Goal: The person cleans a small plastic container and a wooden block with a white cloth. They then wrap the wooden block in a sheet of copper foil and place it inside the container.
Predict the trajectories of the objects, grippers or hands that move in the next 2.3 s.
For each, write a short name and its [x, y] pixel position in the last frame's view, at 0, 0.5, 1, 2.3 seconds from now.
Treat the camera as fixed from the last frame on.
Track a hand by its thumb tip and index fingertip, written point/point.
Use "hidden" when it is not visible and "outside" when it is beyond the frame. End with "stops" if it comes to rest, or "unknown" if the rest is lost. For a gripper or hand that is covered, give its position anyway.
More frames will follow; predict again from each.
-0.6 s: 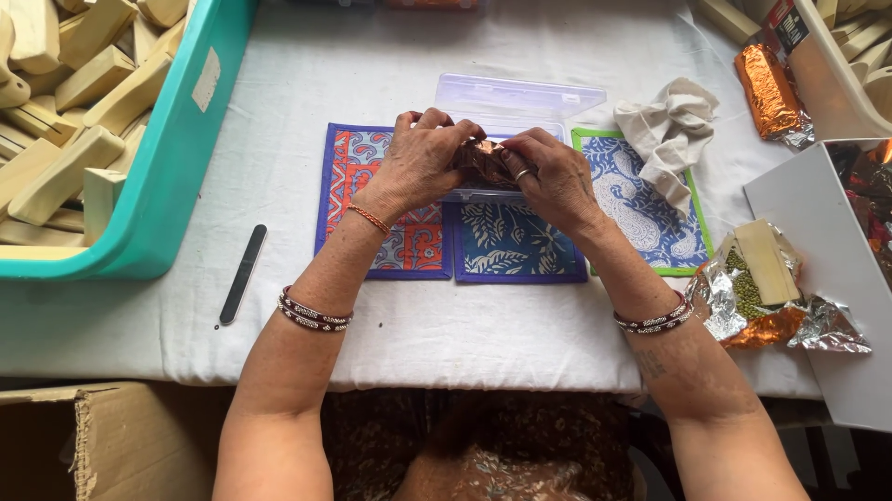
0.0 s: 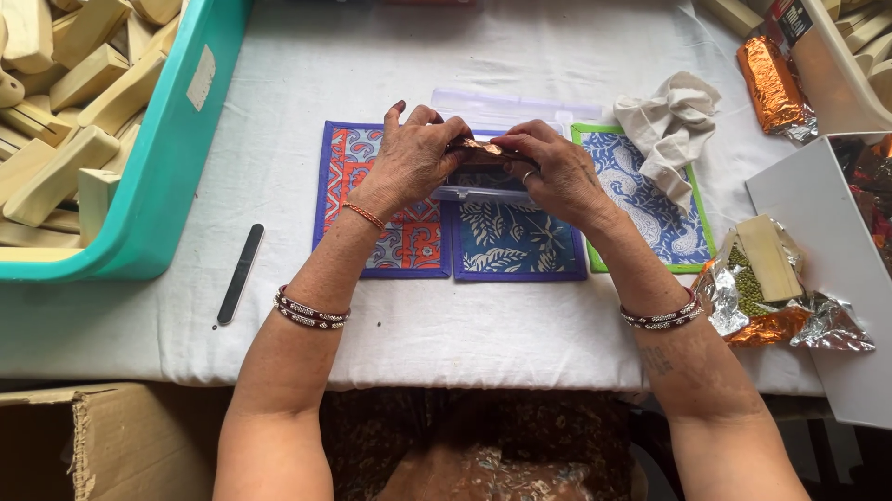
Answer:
copper foil-wrapped wooden block: [485, 159] [485, 171] [483, 177] [488, 187]
left hand: [466, 156]/[468, 138] [473, 165]/[466, 154] [469, 170]/[465, 157] [461, 133]/[452, 113]
right hand: [507, 170]/[498, 146] [507, 161]/[503, 157] [502, 171]/[500, 166] [529, 128]/[533, 119]

